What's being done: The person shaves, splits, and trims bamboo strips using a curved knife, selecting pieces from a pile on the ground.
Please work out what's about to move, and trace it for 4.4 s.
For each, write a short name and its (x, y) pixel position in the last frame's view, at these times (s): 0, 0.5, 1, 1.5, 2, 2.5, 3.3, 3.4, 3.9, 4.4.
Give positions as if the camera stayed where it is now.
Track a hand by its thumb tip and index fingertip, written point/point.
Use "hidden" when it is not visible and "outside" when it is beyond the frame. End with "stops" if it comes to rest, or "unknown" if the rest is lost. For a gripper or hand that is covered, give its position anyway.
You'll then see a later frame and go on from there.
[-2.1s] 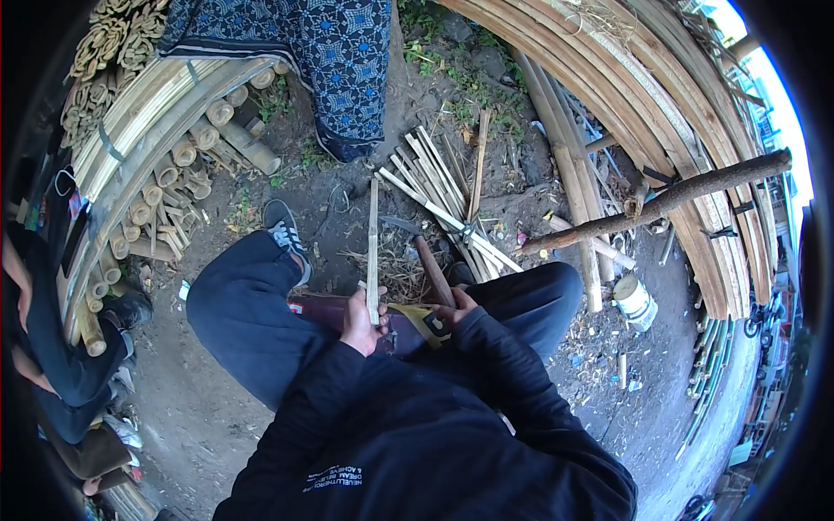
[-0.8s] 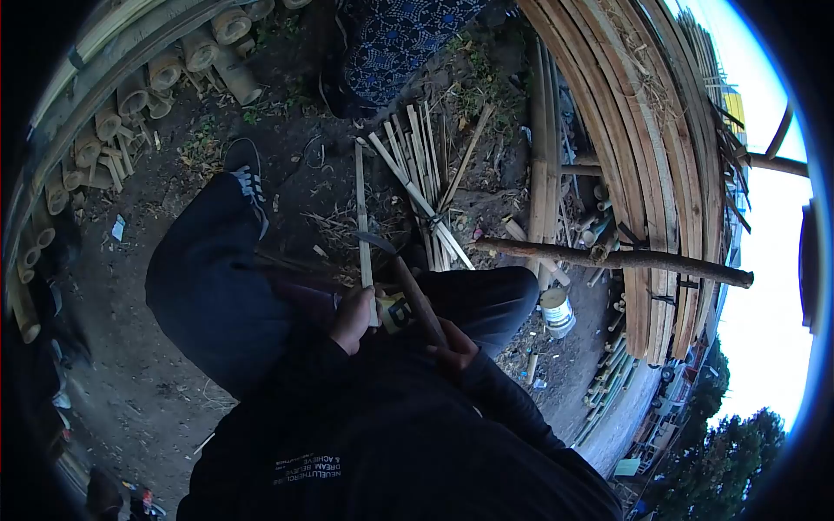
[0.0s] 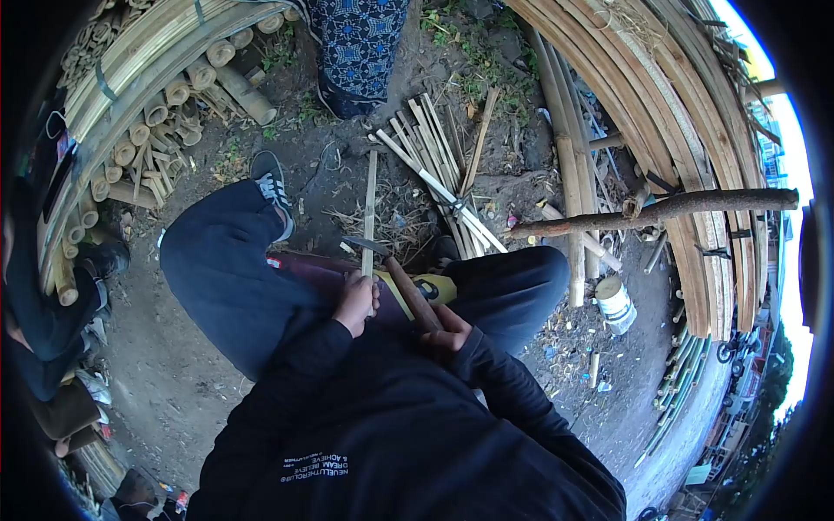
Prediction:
curved knife with wooden handle: (404, 283) (406, 283) (401, 285) (401, 283) (404, 273) (401, 262) (399, 272) (400, 275) (400, 272) (404, 263)
right hand: (427, 338)/(422, 311) (430, 341)/(428, 306) (423, 343)/(427, 297) (420, 338)/(426, 294) (418, 323)/(424, 283) (417, 316)/(423, 282) (418, 323)/(423, 290) (420, 325)/(424, 292) (418, 321)/(427, 290) (424, 310)/(429, 279)

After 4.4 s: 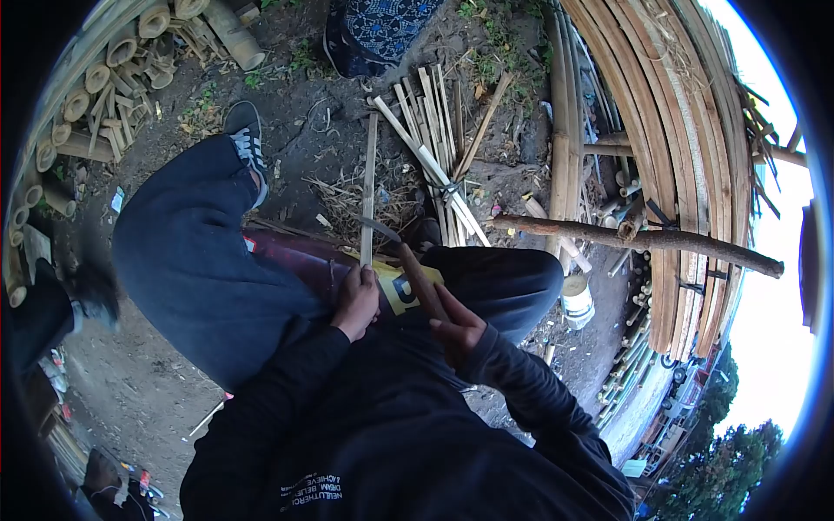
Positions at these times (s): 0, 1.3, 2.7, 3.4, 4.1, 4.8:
curved knife with wooden handle: (413, 267) (398, 235) (392, 158) (392, 216) (400, 243) (403, 205)
left hand: (369, 265)/(376, 278) (368, 267)/(374, 280) (371, 267)/(371, 274) (351, 263)/(362, 274) (366, 269)/(365, 278) (373, 266)/(361, 272)
right hand: (434, 325)/(438, 287) (409, 286)/(421, 249) (405, 205)/(399, 163) (404, 267)/(414, 226) (412, 293)/(423, 259) (430, 260)/(415, 209)

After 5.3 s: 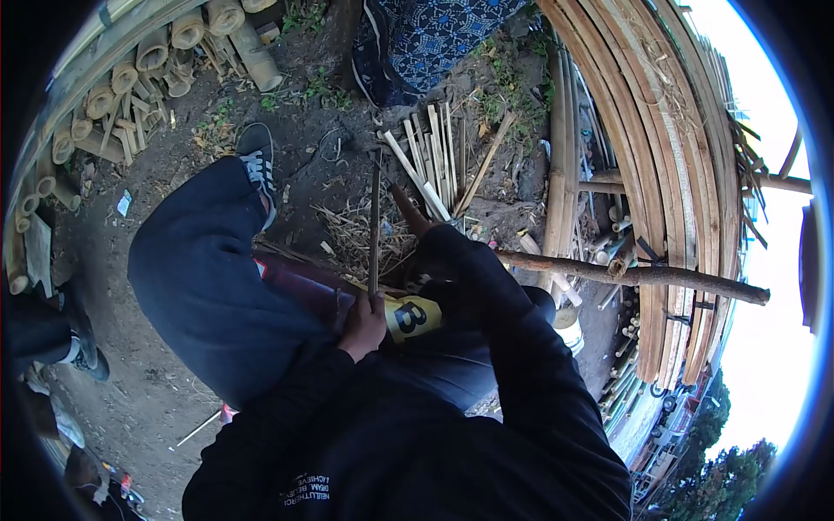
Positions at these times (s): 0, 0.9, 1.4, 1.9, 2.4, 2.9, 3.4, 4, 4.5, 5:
curved knife with wooden handle: (405, 206) (410, 253) (417, 290) (407, 287) (416, 288) (410, 279) (417, 274) (420, 272) (413, 258) (420, 279)
right hand: (427, 257)/(416, 211) (433, 300)/(430, 260) (456, 353)/(443, 306) (441, 342)/(422, 295) (457, 352)/(437, 303) (455, 343)/(436, 294) (447, 340)/(435, 290) (455, 340)/(441, 289) (450, 324)/(433, 270) (450, 344)/(436, 291)

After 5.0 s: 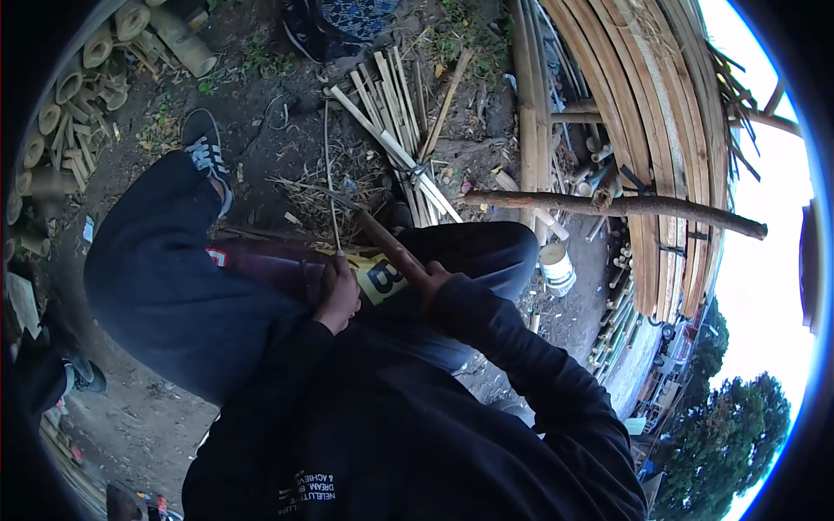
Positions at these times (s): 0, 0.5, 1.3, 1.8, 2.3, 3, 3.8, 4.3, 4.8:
flat bamboo strip: (330, 182) (334, 191) (332, 186) (333, 184) (331, 184) (331, 178) (368, 80) (407, 65) (589, 87)
curved knife with wooden handle: (382, 236) (381, 238) (366, 202) (370, 183) (373, 189) (351, 137) (391, 200) (486, 125) (586, 116)
left hand: (340, 254)/(351, 269) (340, 253)/(349, 269) (343, 256)/(355, 273) (342, 261)/(352, 274) (342, 258)/(348, 271) (343, 258)/(350, 271) (357, 227)/(361, 218) (369, 236)/(366, 225) (443, 243)/(425, 206)
right hand: (427, 302)/(402, 246) (404, 302)/(394, 247) (409, 278)/(377, 237) (406, 244)/(386, 188) (391, 236)/(377, 184) (354, 183)/(344, 145) (391, 245)/(401, 208) (431, 226)/(452, 182) (519, 184)/(541, 146)

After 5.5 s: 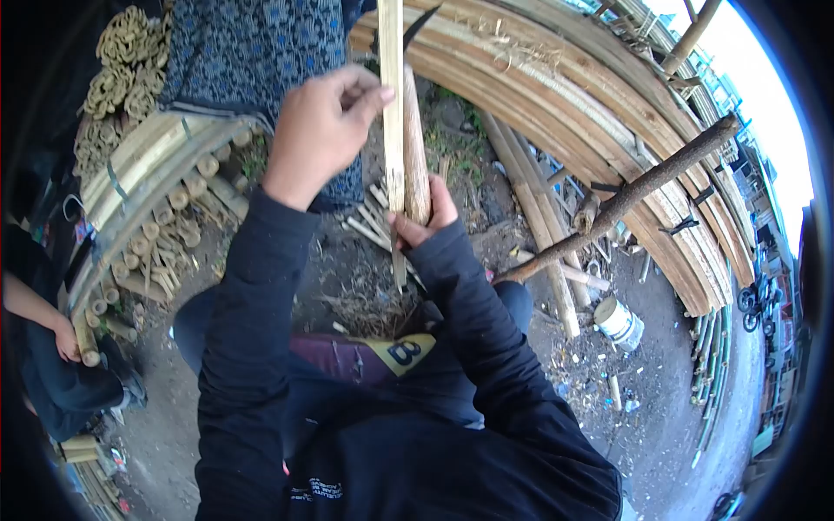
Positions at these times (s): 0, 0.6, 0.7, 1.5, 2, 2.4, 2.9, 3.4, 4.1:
flat bamboo strip: (394, 137) (393, 108) (398, 113) (463, 131) (361, 166) (325, 269) (347, 270) (328, 286) (334, 290)
curved knife with wooden handle: (414, 130) (413, 120) (409, 139) (467, 109) (403, 143) (452, 199) (397, 275) (394, 284) (384, 284)
left hand: (388, 90)/(373, 93) (386, 74)/(374, 86) (388, 71)/(377, 85) (386, 128)/(389, 129) (303, 116)/(293, 93) (285, 324)/(287, 325) (334, 336)/(337, 339) (333, 343)/(334, 346) (337, 346)/(337, 348)
right hand: (389, 213)/(409, 178) (376, 207)/(403, 174) (374, 212)/(401, 177) (418, 187)/(442, 170) (405, 224)/(429, 178) (439, 249)/(459, 227) (408, 319)/(420, 287) (406, 325)/(417, 297) (397, 321)/(404, 291)

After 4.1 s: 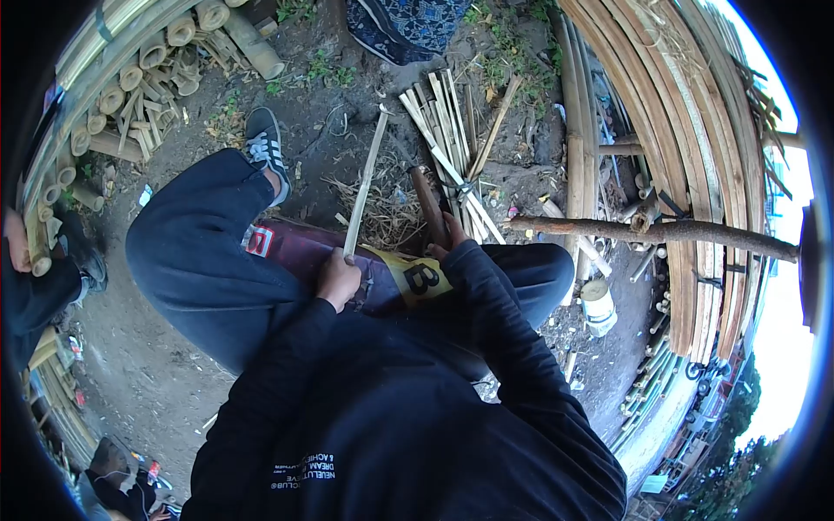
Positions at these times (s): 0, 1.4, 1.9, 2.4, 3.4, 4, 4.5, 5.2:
curved knife with wooden handle: (425, 195) (404, 178) (400, 168) (405, 153) (402, 158) (392, 134) (413, 175) (404, 218)
left hand: (350, 258)/(347, 259) (363, 250)/(369, 260) (366, 236)/(371, 255) (369, 245)/(377, 260) (369, 246)/(377, 260) (368, 245)/(379, 264) (367, 239)/(371, 256) (370, 238)/(376, 257)
right hand: (428, 245)/(445, 211) (430, 222)/(433, 190) (421, 209)/(424, 180) (432, 188)/(431, 179) (428, 202)/(432, 201) (406, 175)/(405, 167) (425, 218)/(439, 191) (445, 280)/(435, 229)

